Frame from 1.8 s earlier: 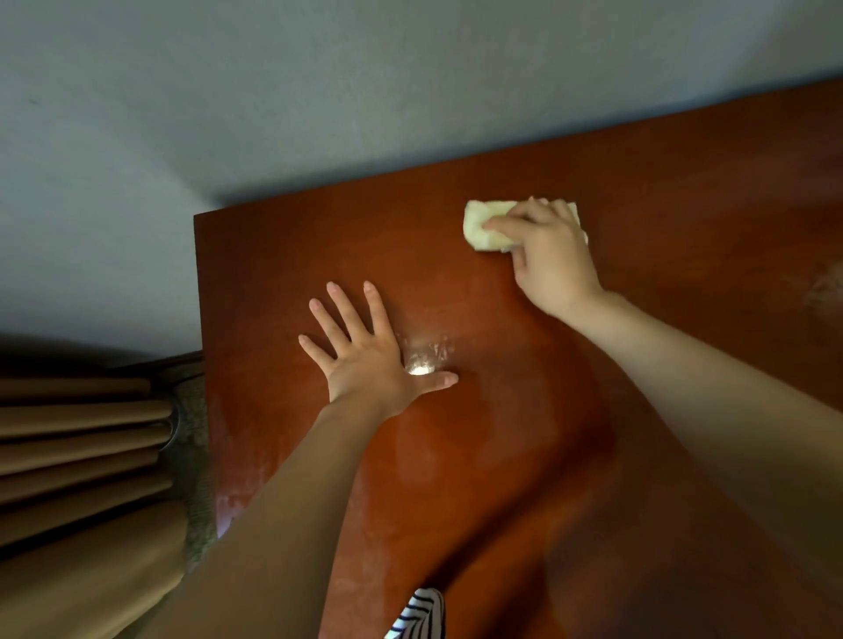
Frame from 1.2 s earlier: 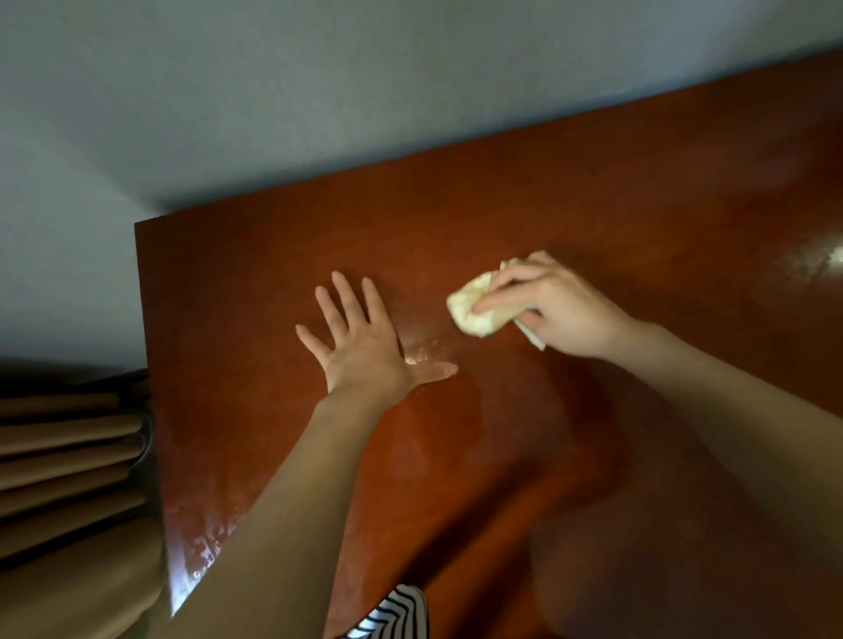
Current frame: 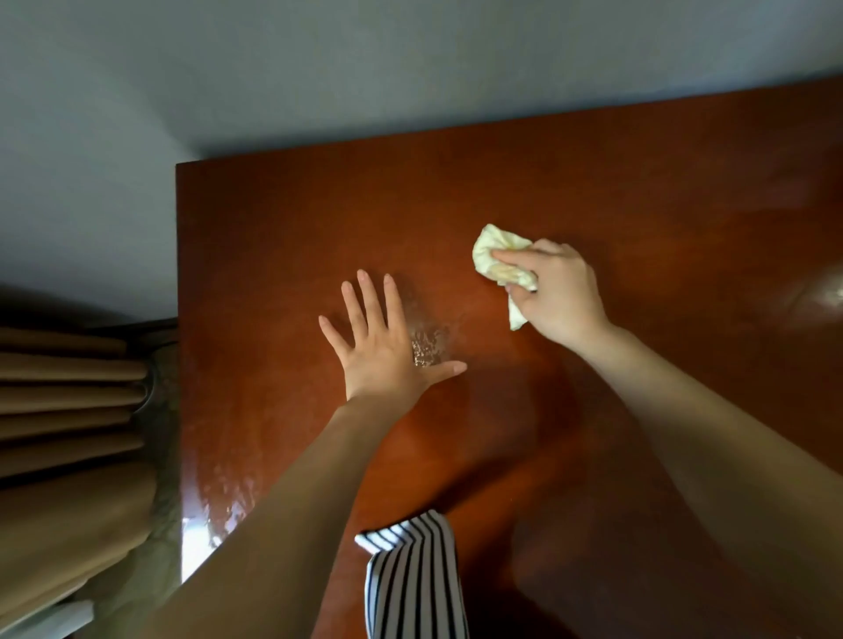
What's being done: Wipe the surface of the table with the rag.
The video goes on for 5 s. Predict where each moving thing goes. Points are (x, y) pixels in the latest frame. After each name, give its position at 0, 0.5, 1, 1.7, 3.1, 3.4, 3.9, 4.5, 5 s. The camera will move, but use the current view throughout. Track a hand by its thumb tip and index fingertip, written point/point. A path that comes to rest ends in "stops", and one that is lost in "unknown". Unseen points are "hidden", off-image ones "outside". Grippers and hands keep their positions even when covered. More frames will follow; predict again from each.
pale yellow rag: (506, 264) (419, 351) (329, 531) outside outside outside (661, 595) (423, 613) (522, 541)
left hand: (464, 365)/(379, 276) (371, 476)/(265, 400) outside/(159, 620) outside outside outside/(340, 609) (444, 625)/(433, 545) outside/(388, 546) outside/(352, 549)
right hand: (510, 283)/(492, 249) (426, 372)/(405, 333) (342, 553)/(307, 516) outside outside outside (673, 620)/(666, 571) outside/(410, 599) (543, 545)/(522, 504)

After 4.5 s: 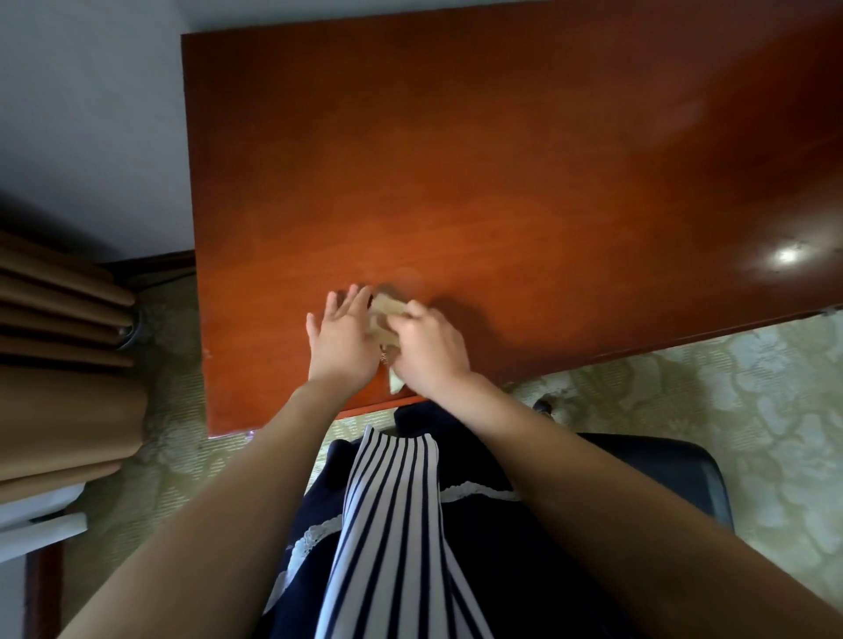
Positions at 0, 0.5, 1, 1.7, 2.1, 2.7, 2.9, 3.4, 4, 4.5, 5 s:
pale yellow rag: (389, 323) (462, 281) (455, 235) (394, 343) (399, 285) (354, 260) (347, 287) (359, 274) (469, 224) (452, 250) (415, 328)
left hand: (355, 338)/(362, 282) (339, 352)/(335, 286) (328, 355)/(336, 291) (369, 321)/(370, 330) (357, 251)/(368, 252) (312, 204)/(328, 209) (299, 227)/(314, 226) (330, 249)/(335, 232) (354, 263)/(358, 252) (314, 295)/(328, 282) (367, 268)/(386, 260)
right hand: (394, 341)/(379, 317) (476, 278)/(461, 253) (463, 249)/(448, 227) (424, 342)/(395, 355) (442, 310)/(421, 307) (367, 274)/(360, 253) (363, 274)/(373, 288) (384, 238)/(356, 236) (463, 251)/(457, 237) (413, 286)/(414, 252) (405, 370)/(392, 345)

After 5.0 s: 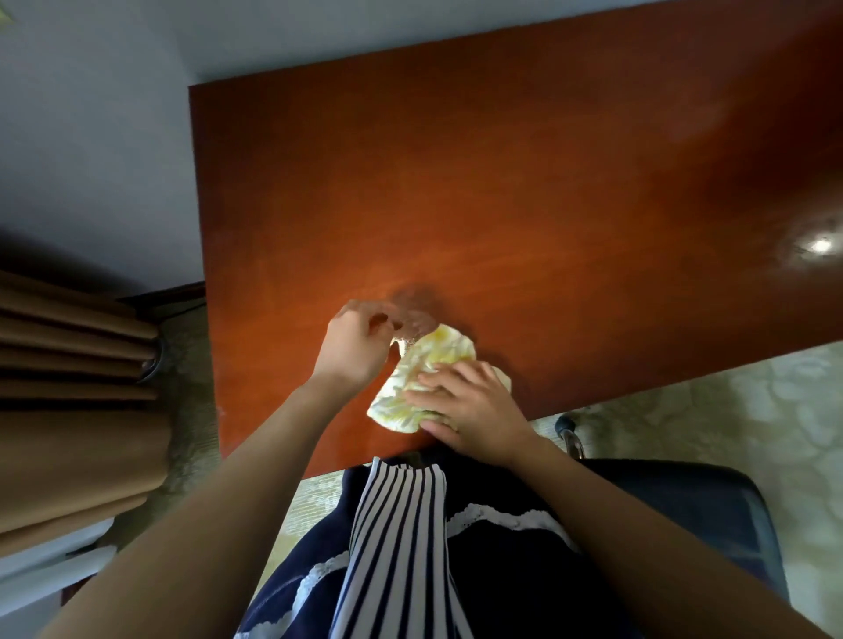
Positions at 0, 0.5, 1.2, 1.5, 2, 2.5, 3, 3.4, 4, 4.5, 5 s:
pale yellow rag: (432, 375) (633, 269) (463, 227) (489, 277) (532, 153) (419, 183) (509, 204) (500, 111) (381, 170) (504, 240) (479, 218)
left hand: (381, 319)/(401, 308) (471, 282)/(472, 256) (422, 280)/(407, 249) (415, 275)/(406, 250) (405, 263)/(382, 226) (395, 264)/(378, 229) (398, 271)/(380, 230) (397, 273)/(382, 224) (390, 280)/(379, 228) (406, 312)/(390, 261) (343, 375)/(339, 316)
right hand: (424, 421)/(409, 394) (604, 277)/(613, 258) (448, 269)/(433, 243) (487, 313)/(472, 291) (518, 166)/(510, 149) (419, 215)/(395, 199) (515, 240)/(493, 218) (488, 132)/(479, 111) (383, 200)/(356, 190) (509, 280)/(486, 257) (456, 241)/(444, 213)

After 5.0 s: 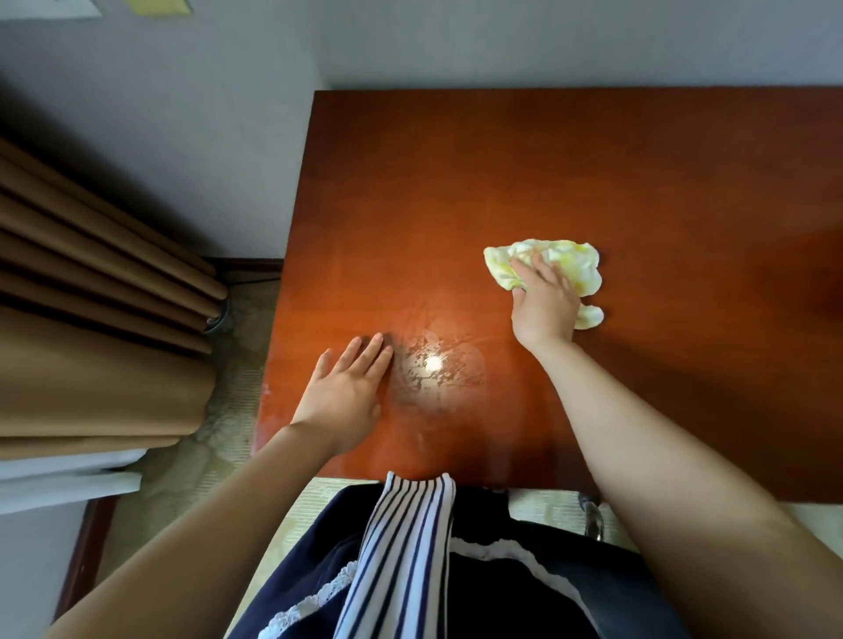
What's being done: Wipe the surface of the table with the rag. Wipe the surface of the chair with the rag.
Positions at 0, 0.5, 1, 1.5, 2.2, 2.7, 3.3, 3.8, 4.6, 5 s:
pale yellow rag: (549, 270) (423, 372) (503, 429) (554, 381) (297, 438) (215, 522) outside outside outside outside
black leather office chair: (626, 599) (626, 599) (626, 599) (626, 599) (626, 599) (626, 599) (626, 599) (626, 599) (626, 599) outside
left hand: (377, 391)/(388, 334) (326, 445)/(353, 389) (342, 456)/(360, 404) (340, 447)/(361, 401) (214, 446)/(257, 418) (190, 483)/(218, 480) outside outside outside outside/(558, 613)
right hand: (520, 287)/(515, 256) (398, 409)/(388, 381) (484, 467)/(476, 435) (522, 390)/(524, 360) (264, 455)/(274, 427) (214, 530)/(223, 511) outside outside outside outside

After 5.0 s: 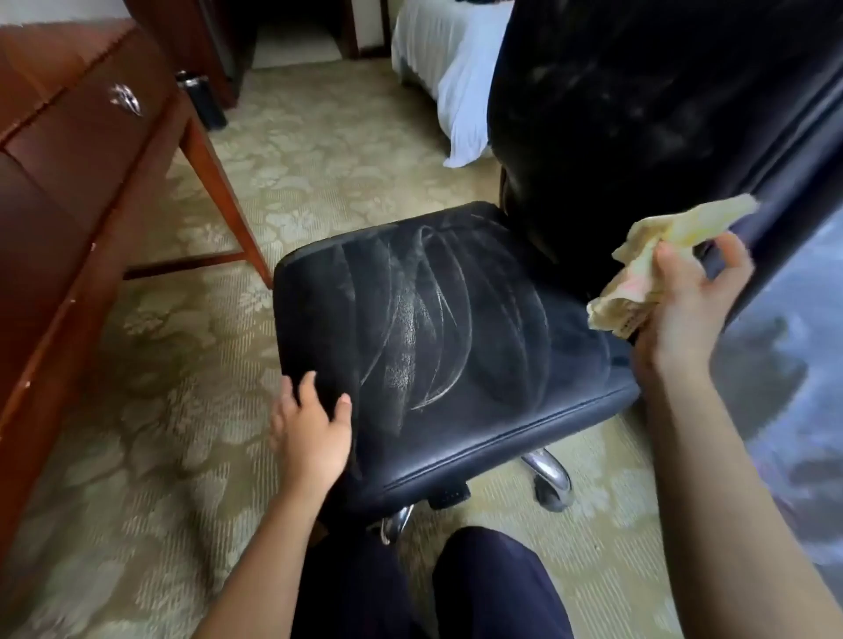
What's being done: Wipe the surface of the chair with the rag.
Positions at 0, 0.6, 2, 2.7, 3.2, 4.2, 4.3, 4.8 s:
pale yellow rag: (659, 257) (469, 399) (459, 478) (424, 425) (396, 508) (361, 468) (368, 473) (370, 402)
black leather office chair: (441, 340) (444, 329) (439, 334) (444, 332) (455, 328) stops
left hand: (340, 396)/(307, 372) (329, 431)/(333, 394) (342, 450)/(341, 411) (345, 450)/(344, 413) (318, 488)/(365, 479) (338, 476)/(375, 462) (337, 476)/(381, 462) (337, 464)/(376, 451)
right hand: (664, 256)/(706, 238) (455, 413)/(450, 391) (460, 509)/(451, 478) (424, 450)/(406, 432) (409, 535)/(382, 525) (360, 506)/(348, 489) (374, 515)/(358, 496) (374, 408)/(352, 390)

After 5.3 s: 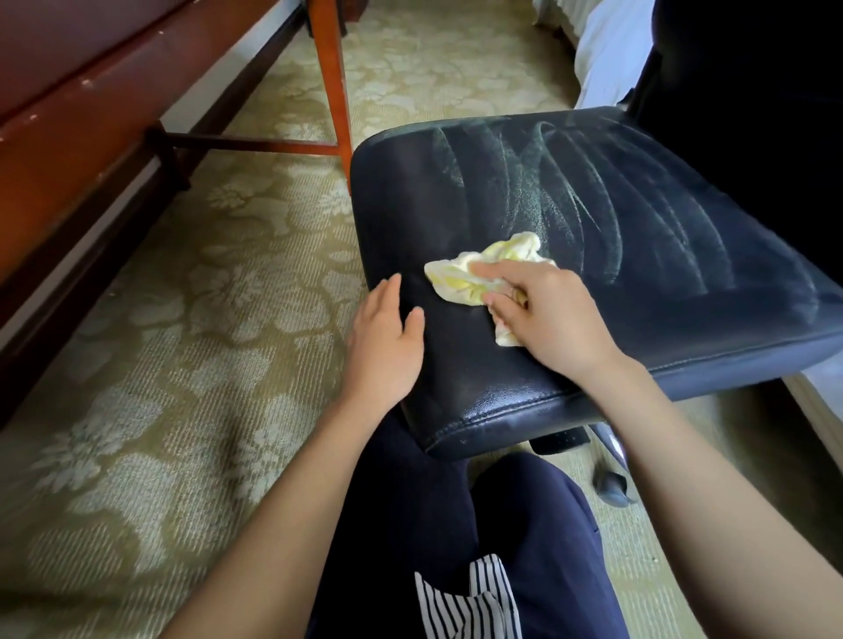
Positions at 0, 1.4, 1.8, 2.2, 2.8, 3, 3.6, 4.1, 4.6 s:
pale yellow rag: (490, 277) (492, 281) (550, 295) (598, 221) (496, 317) (541, 293) (605, 268) (488, 292) (730, 274)
left hand: (420, 303)/(397, 267) (479, 335)/(439, 258) (475, 354)/(437, 258) (475, 352)/(437, 258) (483, 358)/(439, 259) (474, 355)/(439, 258) (480, 353)/(438, 255) (486, 354)/(438, 257) (490, 346)/(438, 251)
right hand: (492, 296)/(474, 261) (495, 308)/(473, 279) (555, 304)/(535, 273) (573, 229)/(572, 206) (499, 349)/(472, 314) (548, 311)/(532, 274) (588, 284)/(581, 248) (488, 305)/(468, 267) (720, 283)/(729, 256)

